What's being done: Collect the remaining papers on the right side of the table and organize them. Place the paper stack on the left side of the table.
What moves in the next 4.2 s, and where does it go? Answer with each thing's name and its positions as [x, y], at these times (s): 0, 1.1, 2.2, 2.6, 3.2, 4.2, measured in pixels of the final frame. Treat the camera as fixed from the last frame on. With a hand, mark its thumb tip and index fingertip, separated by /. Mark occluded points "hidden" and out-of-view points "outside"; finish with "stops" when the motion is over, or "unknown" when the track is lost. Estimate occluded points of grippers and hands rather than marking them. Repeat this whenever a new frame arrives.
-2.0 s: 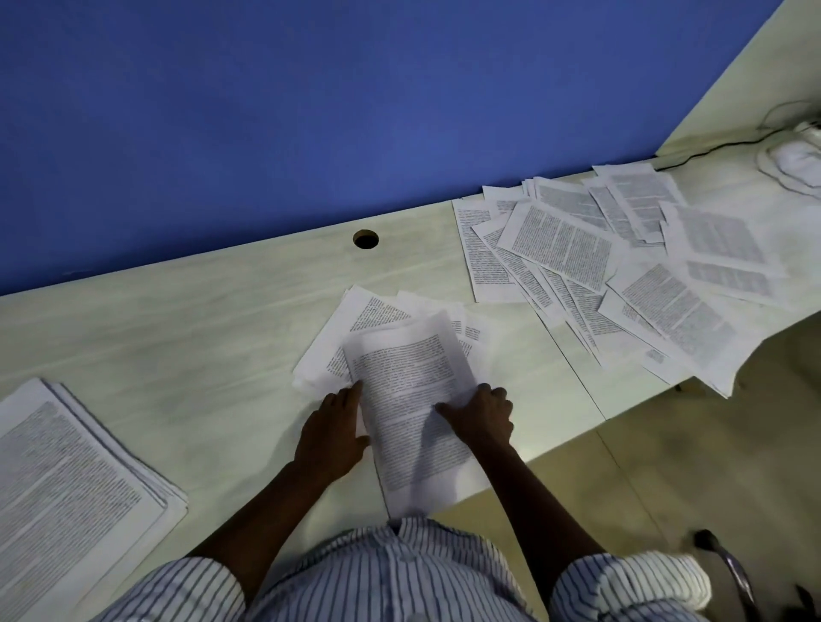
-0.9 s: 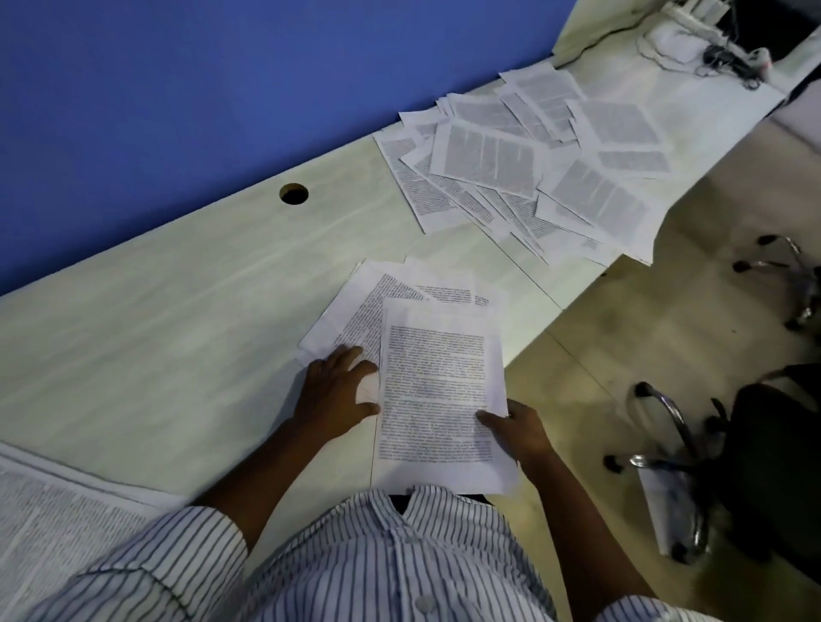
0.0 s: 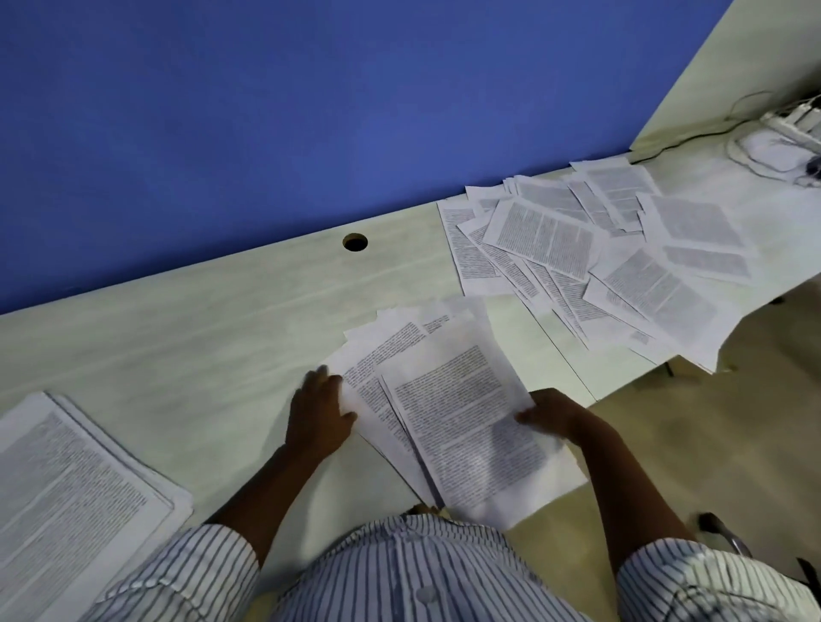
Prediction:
first stack of printed papers: [449, 413] [428, 336] [304, 251] [235, 396] [133, 576] outside
left hand: [352, 419]/[337, 385] [400, 326]/[393, 314] [283, 289]/[274, 262] [185, 403]/[187, 369] outside [65, 608]/[59, 587]
right hand: [521, 421]/[518, 416] [451, 325]/[444, 311] [392, 302]/[387, 282] [348, 361]/[342, 342] [202, 557]/[198, 544] [260, 502]/[256, 487]

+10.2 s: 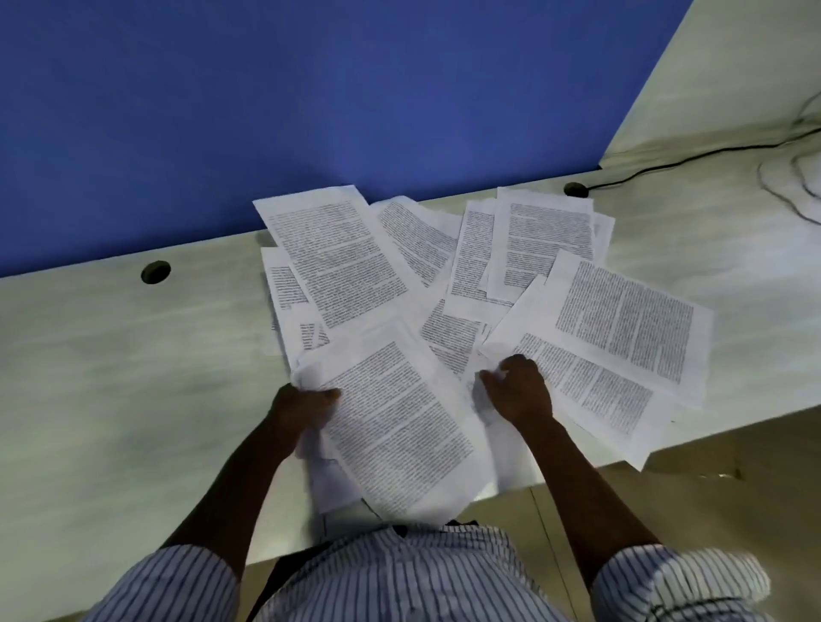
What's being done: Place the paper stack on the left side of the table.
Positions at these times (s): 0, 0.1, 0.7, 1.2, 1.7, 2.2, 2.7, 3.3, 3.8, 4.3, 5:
second stack of printed papers: [378, 378] [368, 382] [309, 409] [272, 435] [271, 405] [249, 402] [255, 409] [240, 423] [167, 415] [84, 373] [30, 290]
third stack of printed papers: [443, 314] [443, 314] [443, 314] [443, 314] [443, 314] [443, 314] [443, 314] [443, 314] [382, 346] [368, 341] [368, 341]
left hand: [338, 402]/[338, 403] [322, 409]/[325, 407] [258, 421]/[258, 407] [213, 430]/[219, 412] [212, 428]/[226, 430] [212, 410]/[218, 392] [207, 403]/[215, 405] [200, 422]/[211, 409] [123, 416]/[132, 404] [26, 405]/[47, 387] outside
right hand: [481, 377]/[503, 374] [471, 370]/[492, 369] [332, 330]/[399, 326] [289, 317]/[356, 308] [318, 370]/[350, 361] [344, 340]/[369, 341] [339, 344]/[346, 350] [322, 398]/[323, 408] [330, 391]/[343, 407] [201, 367]/[232, 378] [103, 352]/[121, 330]

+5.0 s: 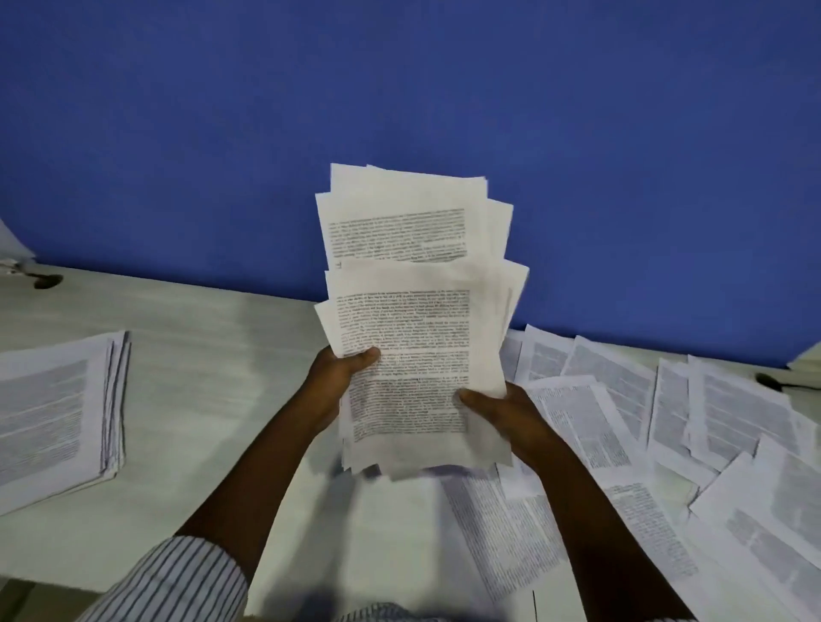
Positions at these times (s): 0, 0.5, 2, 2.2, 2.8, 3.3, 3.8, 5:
second stack of printed papers: [413, 327] [411, 268] [337, 296] [276, 296] [218, 466] [212, 505] [235, 470] [44, 412]
left hand: [378, 352]/[378, 334] [386, 300]/[377, 283] [316, 371]/[304, 344] [197, 379]/[198, 350] [34, 523]/[93, 505] [18, 558]/[92, 536] [112, 497]/[139, 475] outside
right hand: [459, 391]/[462, 377] [509, 360]/[517, 354] [415, 362]/[407, 340] [398, 373]/[384, 351] [219, 512]/[228, 483] [216, 537]/[224, 508] [229, 395]/[233, 384] outside/[17, 431]

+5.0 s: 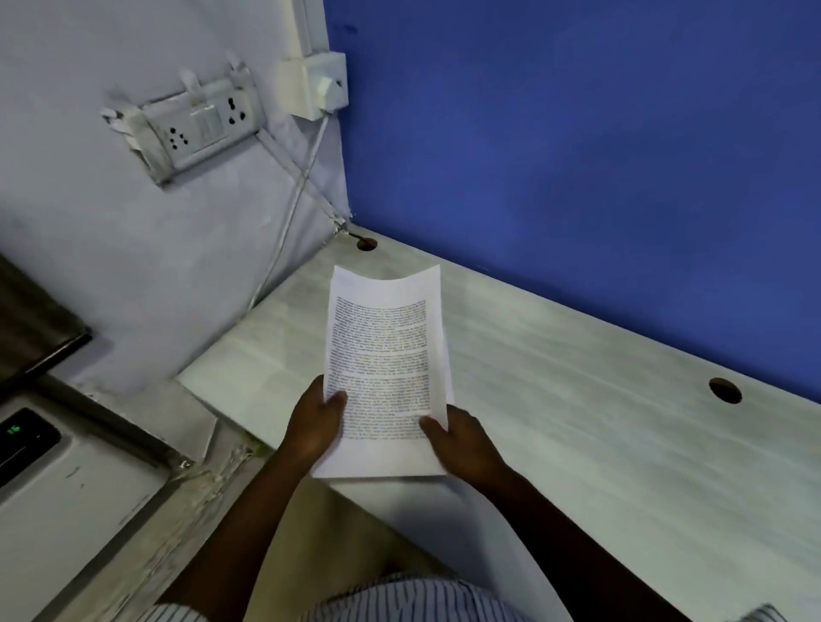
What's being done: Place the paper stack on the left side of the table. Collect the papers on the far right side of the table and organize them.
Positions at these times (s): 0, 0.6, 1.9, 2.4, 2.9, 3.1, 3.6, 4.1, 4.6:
second stack of printed papers: [382, 372] [393, 386] [393, 386] [393, 386] hidden hidden hidden hidden hidden
left hand: [343, 393]/[343, 385] [369, 410]/[373, 393] outside outside outside/[799, 585] outside/[816, 529] outside/[808, 546] outside outside
right hand: [421, 417]/[420, 407] [485, 491]/[493, 498] outside outside outside outside outside outside outside

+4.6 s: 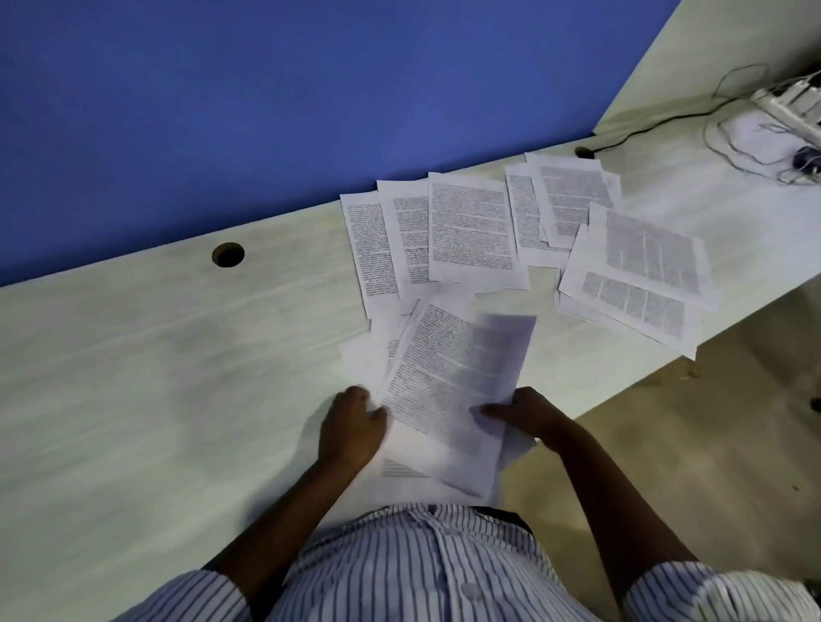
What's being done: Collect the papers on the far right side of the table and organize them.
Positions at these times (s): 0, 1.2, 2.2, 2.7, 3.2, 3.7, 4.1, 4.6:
third stack of printed papers: [443, 391] [418, 335] [395, 285] [399, 312] [402, 308] [401, 311] [403, 311] [371, 310]
left hand: [385, 410]/[369, 401] [396, 309]/[392, 286] [401, 258]/[380, 272] [413, 295]/[402, 291] [426, 295]/[381, 298] [414, 275]/[389, 297] [426, 285]/[418, 282] [388, 311]/[378, 302]
right hand: [478, 411]/[487, 410] [479, 322]/[473, 309] [467, 281]/[476, 252] [477, 297]/[478, 276] [481, 297]/[479, 278] [481, 302]/[478, 280] [481, 296]/[478, 279] [487, 257]/[490, 269]

